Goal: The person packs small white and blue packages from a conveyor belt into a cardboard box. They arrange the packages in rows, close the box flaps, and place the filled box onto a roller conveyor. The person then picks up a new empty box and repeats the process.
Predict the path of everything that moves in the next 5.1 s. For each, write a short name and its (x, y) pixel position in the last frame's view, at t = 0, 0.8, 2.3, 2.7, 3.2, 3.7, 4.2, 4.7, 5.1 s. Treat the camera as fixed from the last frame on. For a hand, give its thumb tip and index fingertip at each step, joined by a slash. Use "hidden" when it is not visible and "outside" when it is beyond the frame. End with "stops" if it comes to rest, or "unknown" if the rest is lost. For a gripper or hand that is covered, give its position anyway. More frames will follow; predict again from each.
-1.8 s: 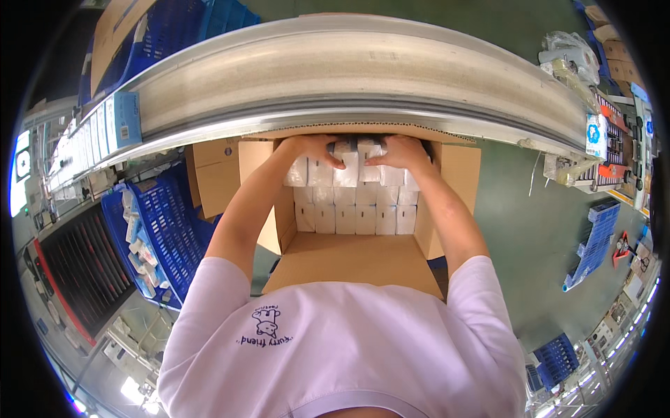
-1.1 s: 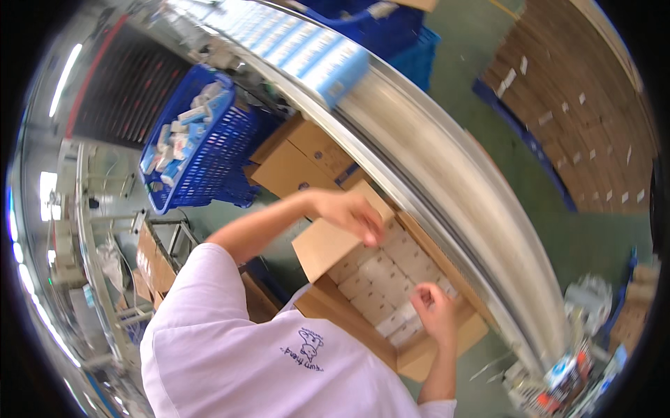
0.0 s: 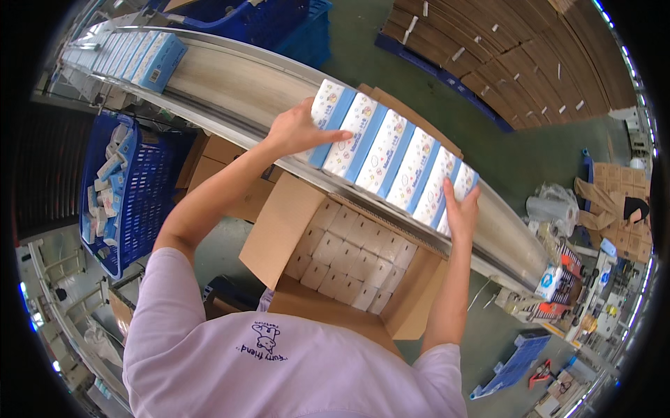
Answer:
row of white and blue tissue packs: (393, 157) (335, 297) stops
row of white and blue tissue packs: (141, 57) (141, 57) (321, 120) (410, 185) (350, 277) (354, 271) stops
row of white and blue tissue packs: hidden hidden (144, 56) (144, 56) (144, 56) (144, 56) (184, 67) (293, 108) (406, 166)
left hand: (347, 138)/(316, 105) (315, 262)/(302, 255) (271, 99)/(249, 79) (338, 167)/(318, 117) (335, 244)/(317, 232) (321, 215)/(312, 210) (144, 65)/(129, 69) (245, 79)/(231, 66) (353, 144)/(333, 106)
right hand: (450, 179)/(468, 182) (372, 287)/(383, 294) (405, 160)/(418, 149) (465, 234)/(505, 222) (392, 266)/(404, 271) (398, 273)/(396, 250) (404, 171)/(405, 170) (402, 171)/(412, 153) (466, 211)/(496, 203)

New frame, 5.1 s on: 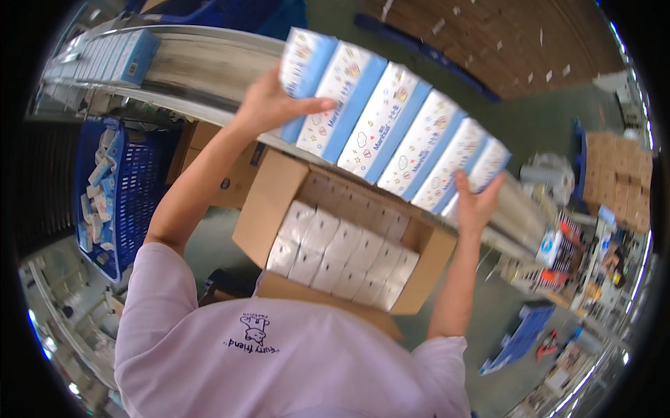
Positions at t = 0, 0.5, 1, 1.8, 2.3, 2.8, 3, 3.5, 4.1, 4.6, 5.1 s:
brown cardboard box: (340, 246) (340, 246) (340, 246) (339, 246) (353, 240) (356, 250) (377, 248) (430, 310) (498, 306) (548, 262) (564, 257)
row of white and blue tissue packs: (387, 125) (366, 230) (371, 229) (375, 225) (375, 225) hidden hidden hidden hidden hidden hidden
left hand: (329, 107)/(308, 75) (330, 204)/(297, 184) (356, 213)/(357, 179) (283, 203)/(286, 188) (355, 221)/(382, 187) (292, 190)/(282, 173) (333, 213)/(338, 216) (466, 286)/(447, 279) (537, 273)/(521, 266) (553, 255)/(541, 249) (566, 254)/(568, 240)
right hand: (455, 170)/(487, 162) (407, 242)/(430, 236) (398, 232)/(415, 202) (386, 287)/(397, 263) (377, 252)/(392, 234) (432, 255)/(432, 256) (449, 259)/(437, 262) (448, 348)/(440, 338) (502, 344)/(496, 337) (574, 259)/(566, 263) (570, 254)/(576, 250)

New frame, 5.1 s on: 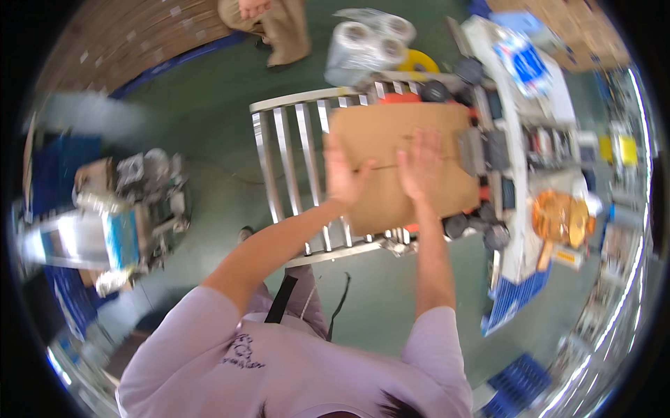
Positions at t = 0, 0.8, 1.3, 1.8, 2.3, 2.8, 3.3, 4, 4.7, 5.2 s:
brown cardboard box: hidden (131, 404) (123, 398) (76, 368) (75, 323) (72, 318) (68, 314) (66, 295) (70, 287) (68, 287)
left hand: (372, 163)/(338, 131) (154, 363)/(151, 367) (144, 386)/(137, 387) unknown
right hand: (402, 152)/(423, 131) (233, 287)/(228, 275) (175, 313)/(174, 305) (88, 343)/(73, 329) (66, 305)/(68, 300) (67, 305)/(65, 308) (90, 325)/(88, 312) (91, 293)/(97, 281) (69, 301)/(66, 290) (89, 297)/(83, 288)

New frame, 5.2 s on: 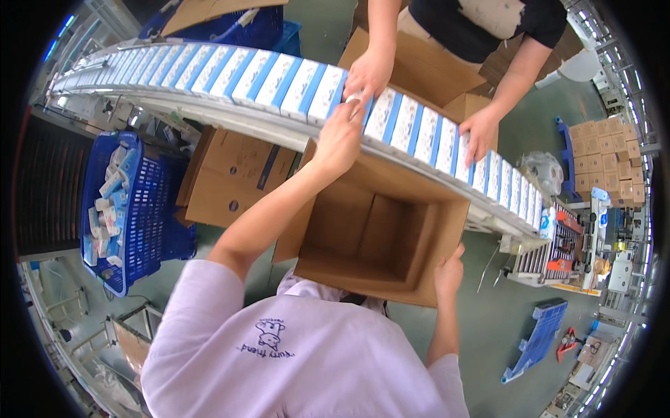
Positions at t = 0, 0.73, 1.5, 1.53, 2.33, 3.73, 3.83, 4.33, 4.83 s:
brown cardboard box: (372, 230) (365, 225) (342, 220) (342, 220) (342, 220) (331, 238) (330, 230) (347, 230) (347, 230)
single white and blue tissue pack: hidden (464, 169) (468, 182) (470, 183) (511, 212) hidden hidden hidden hidden
row of white and blue tissue packs: hidden hidden hidden hidden (447, 170) (447, 170) (447, 170) (441, 170) (406, 151)
left hand: (354, 133)/(358, 116) (388, 113)/(378, 80) (192, 122)/(186, 104) (206, 117)/(202, 98) (428, 225)/(436, 214) (252, 192)/(247, 192) (249, 183)/(244, 174) (418, 230)/(432, 226) (387, 125)/(358, 115)
right hand: (443, 261)/(460, 246) (426, 256)/(442, 242) (469, 205)/(504, 193) (469, 202)/(503, 185) (505, 224)/(525, 224) (416, 246)/(418, 247) (415, 242)/(424, 237) (497, 175)/(504, 189) (458, 159)/(470, 162)

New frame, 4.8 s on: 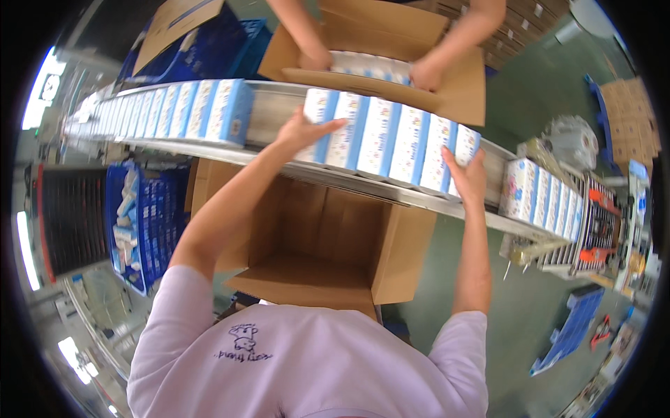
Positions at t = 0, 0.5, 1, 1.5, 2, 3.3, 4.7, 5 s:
brown cardboard box: (319, 246) (319, 246) (319, 246) (319, 246) (319, 246) (319, 246) (323, 240) (325, 228)
row of white and blue tissue packs: (393, 141) (322, 258) (329, 258) (334, 256) (317, 255) stops
row of white and blue tissue packs: (542, 199) (542, 199) (542, 199) (542, 199) (531, 202) (416, 140) (320, 231) (320, 231)
left hand: (342, 123)/(319, 112) (276, 242)/(251, 212) (306, 262)/(304, 243) (299, 264)/(309, 228) (288, 249)/(287, 231) (374, 132)/(333, 111) (294, 218)/(293, 195) (279, 226)/(278, 207)
right hand: (446, 151)/(470, 150) (370, 275)/(410, 254) (353, 275)/(371, 255) (513, 236)/(514, 226) (569, 211)/(570, 217) (473, 156)/(496, 149) (399, 245)/(423, 230) (400, 242)/(417, 226)

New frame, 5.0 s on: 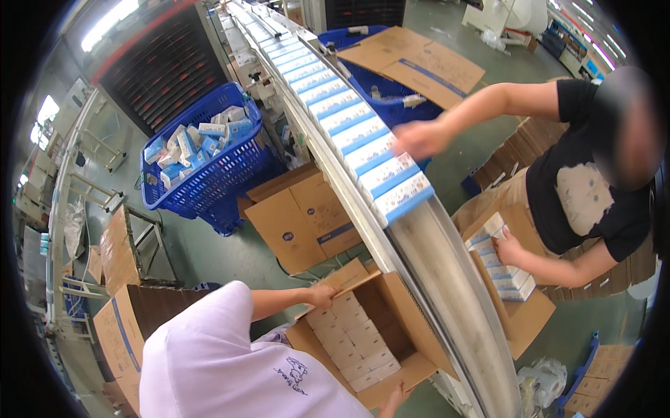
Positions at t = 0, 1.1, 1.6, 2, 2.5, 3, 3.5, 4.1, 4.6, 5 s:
brown cardboard box: (361, 334) (383, 325) (383, 331) (383, 325) (372, 330) (376, 333) (372, 332) (371, 334) (361, 334) (361, 334)
left hand: (332, 302)/(342, 288) (326, 299)/(341, 284) (319, 307)/(314, 309) (316, 304)/(312, 307) (309, 309)/(310, 307) (310, 312)/(312, 308) (307, 308)/(310, 304) (306, 309)/(300, 310) (313, 213)/(316, 206) (342, 106)/(331, 92)
right hand: (397, 382)/(415, 379) (401, 369)/(421, 365) (399, 375)/(419, 370) (400, 378)/(418, 372) (394, 382)/(415, 378) (391, 382)/(414, 380) (389, 383)/(408, 380) (390, 382)/(412, 381) (458, 325)/(471, 313) (464, 307)/(464, 304)

